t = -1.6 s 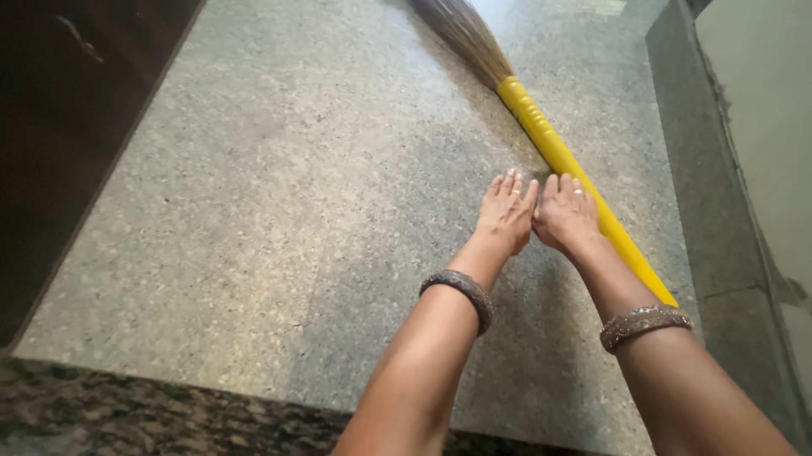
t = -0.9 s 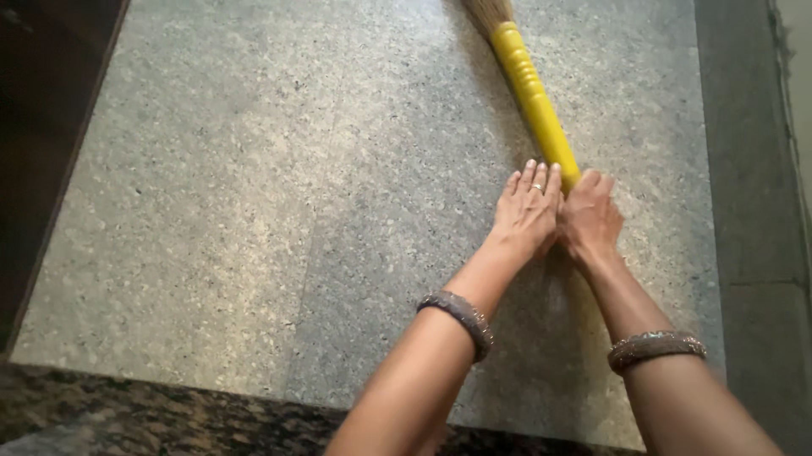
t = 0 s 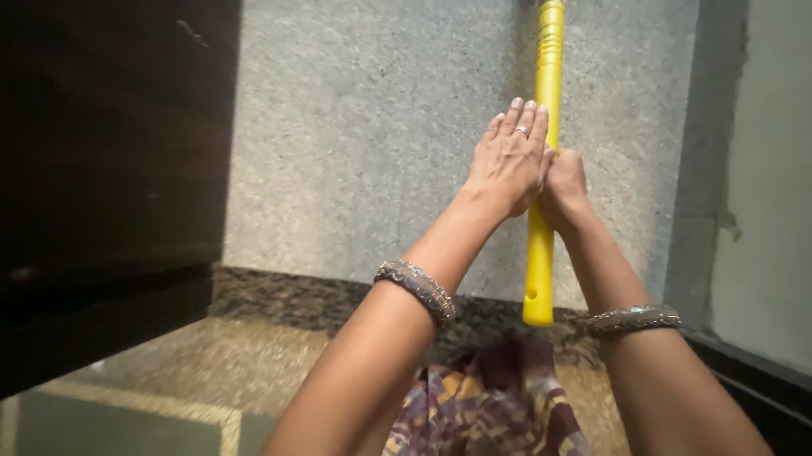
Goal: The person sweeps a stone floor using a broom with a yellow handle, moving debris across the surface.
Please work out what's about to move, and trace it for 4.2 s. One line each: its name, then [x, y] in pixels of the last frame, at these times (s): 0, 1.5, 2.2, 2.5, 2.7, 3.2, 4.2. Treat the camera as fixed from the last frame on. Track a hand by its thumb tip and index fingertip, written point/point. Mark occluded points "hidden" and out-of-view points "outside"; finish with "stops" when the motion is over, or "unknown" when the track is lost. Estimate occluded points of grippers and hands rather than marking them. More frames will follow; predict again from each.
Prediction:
yellow-handled grass broom: [549, 53] [599, 306] [526, 366] [536, 296] [527, 434] [541, 452] [587, 447]
left hand: [547, 148]/[538, 106] [558, 369]/[536, 311] [519, 423]/[501, 364] [526, 400]/[509, 335] [482, 442]/[473, 366] outside/[455, 397] outside/[494, 450]
right hand: [539, 143]/[523, 156] [534, 333]/[497, 327] [496, 382]/[467, 378] [527, 344]/[501, 341] [497, 387]/[468, 385] [514, 414]/[495, 409] [557, 435]/[535, 442]

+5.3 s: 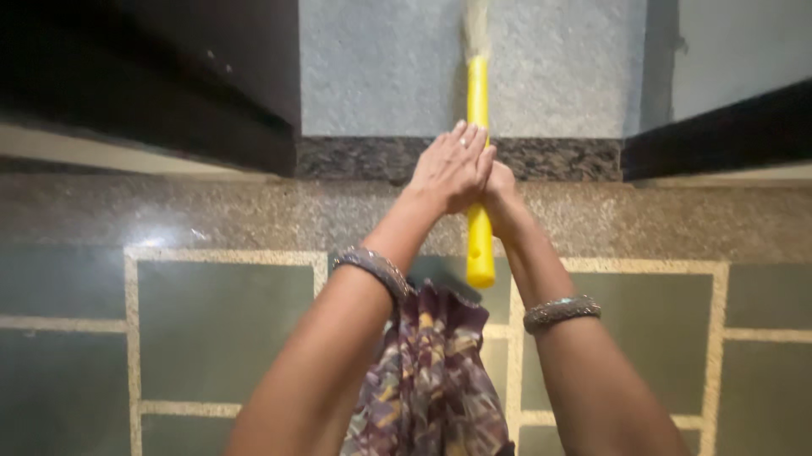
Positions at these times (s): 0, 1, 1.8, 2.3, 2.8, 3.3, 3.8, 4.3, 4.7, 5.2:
yellow-handled grass broom: [477, 79] [447, 125] [415, 161] [395, 165] [388, 167] [403, 170] [429, 168] [441, 168] [418, 162] [418, 98]
left hand: [490, 155]/[479, 130] [472, 184]/[459, 162] [478, 210]/[460, 184] [447, 227]/[431, 201] [435, 232]/[418, 206] [435, 233]/[417, 208] [449, 234]/[433, 206] [466, 219]/[449, 192] [470, 195]/[452, 170] [463, 155]/[447, 132]
right hand: [479, 150]/[461, 157] [458, 186]/[454, 202] [464, 218]/[461, 236] [446, 229]/[447, 246] [436, 237]/[440, 245] [436, 236]/[448, 240] [466, 230]/[479, 234] [475, 231]/[487, 231] [469, 221]/[481, 221] [470, 174]/[476, 169]

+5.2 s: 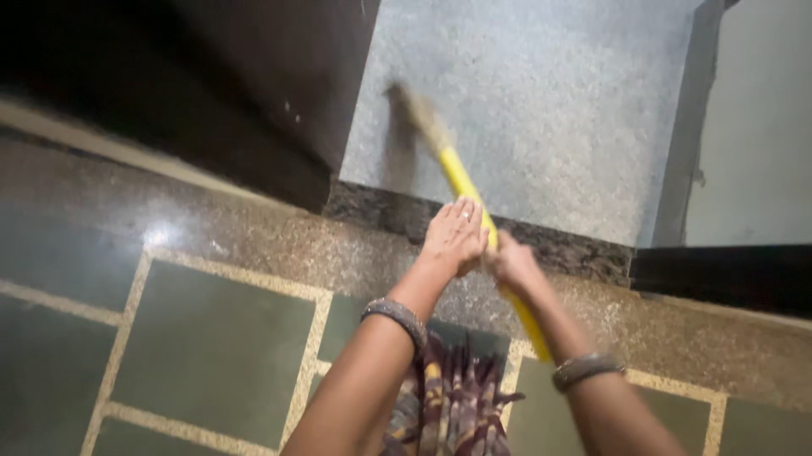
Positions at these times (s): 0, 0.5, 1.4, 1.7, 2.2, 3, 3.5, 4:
yellow-handled grass broom: [453, 167] [464, 110] [479, 126] [522, 77] [576, 67] [600, 78] [608, 33] [602, 23]
left hand: [485, 228]/[474, 203] [470, 185]/[461, 162] [493, 164]/[485, 142] [511, 155]/[501, 133] [574, 141]/[562, 120] [575, 121]/[562, 102] [591, 103]/[575, 85] [603, 93]/[586, 78]
right hand: [488, 245]/[493, 241] [471, 186]/[480, 197] [499, 193]/[513, 195] [531, 151]/[540, 158] [586, 144]/[585, 160] [575, 136]/[562, 157] [595, 107]/[584, 122] [600, 97]/[588, 114]

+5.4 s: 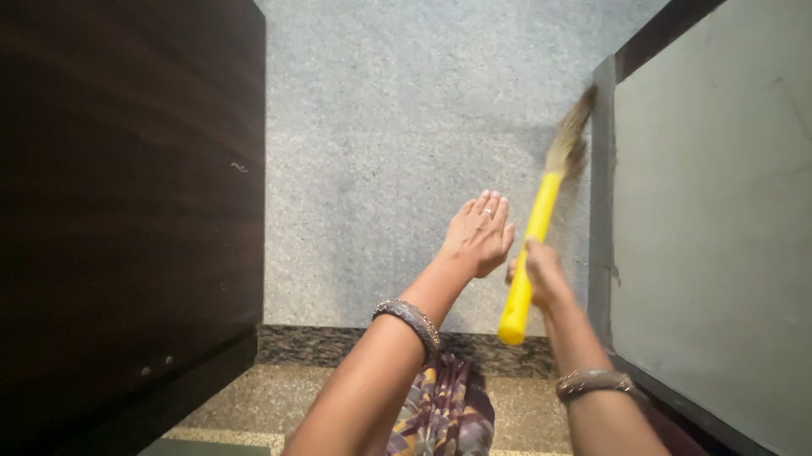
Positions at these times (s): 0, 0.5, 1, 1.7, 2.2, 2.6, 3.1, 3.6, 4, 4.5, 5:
yellow-handled grass broom: [548, 191] [482, 156] [416, 150] [369, 183] [369, 123] [384, 120] [363, 129] [338, 117] [313, 68] [354, 35] [424, 24]
left hand: [510, 226]/[500, 198] [470, 217]/[459, 189] [412, 220]/[400, 193] [394, 225]/[381, 203] [402, 206]/[388, 184] [386, 190]/[374, 170] [382, 174]/[370, 155] [362, 152]/[348, 133] [358, 138]/[344, 122] [370, 118]/[353, 102] [424, 114]/[409, 95]
right hand: [526, 238]/[520, 248] [471, 221]/[460, 241] [416, 214]/[407, 239] [406, 263]/[416, 264] [404, 203]/[417, 202] [412, 184]/[426, 190] [397, 188]/[411, 190] [380, 174]/[395, 178] [358, 135]/[371, 145] [387, 105]/[402, 116] [458, 95]/[469, 109]

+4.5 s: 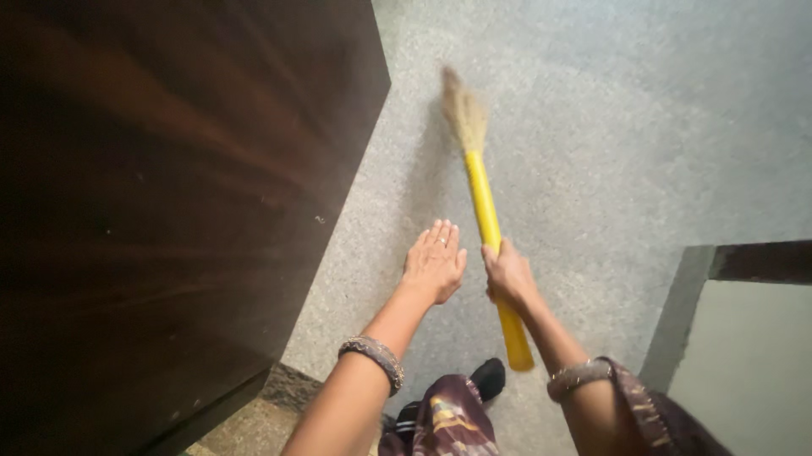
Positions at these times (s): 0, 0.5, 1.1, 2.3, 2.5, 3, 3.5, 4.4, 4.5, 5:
yellow-handled grass broom: [477, 171] [545, 182] [607, 200] [580, 206] [631, 186] [617, 175] [623, 189] [716, 157] [698, 197] [709, 112]
left hand: [465, 251]/[453, 224] [517, 266]/[506, 237] [570, 287]/[560, 256] [565, 266]/[556, 236] [587, 261]/[577, 232] [599, 248]/[586, 219] [611, 241]/[599, 213] [641, 186]/[634, 161] [642, 185]/[637, 160] [652, 162]/[646, 140]
right hand: [485, 245]/[493, 254] [554, 260]/[559, 270] [606, 286]/[613, 296] [569, 266]/[555, 277] [603, 266]/[589, 275] [604, 248]/[588, 258] [594, 241]/[581, 249] [664, 217]/[648, 223] [649, 229]/[633, 234] [665, 184]/[648, 194]

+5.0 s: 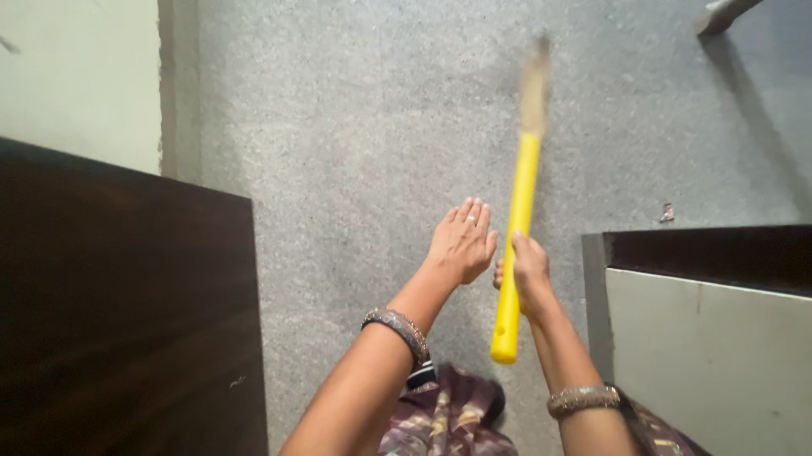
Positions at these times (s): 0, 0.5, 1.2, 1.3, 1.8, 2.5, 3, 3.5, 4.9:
yellow-handled grass broom: [528, 155] [503, 148] [589, 191] [605, 176] [622, 176] [603, 150] [597, 149] [597, 126] [591, 54]
left hand: [495, 234]/[484, 205] [504, 219]/[490, 194] [555, 191]/[542, 163] [563, 191]/[550, 160] [612, 178]/[605, 146] [569, 167]/[568, 140] [566, 166]/[567, 140] [561, 145]/[559, 121] [578, 121]/[569, 96]
right hand: [520, 235]/[511, 246] [507, 214]/[496, 226] [563, 220]/[553, 226] [578, 213]/[564, 223] [592, 186]/[573, 187] [561, 178]/[543, 181] [561, 194]/[549, 205] [574, 177]/[564, 189] [580, 118]/[570, 136]

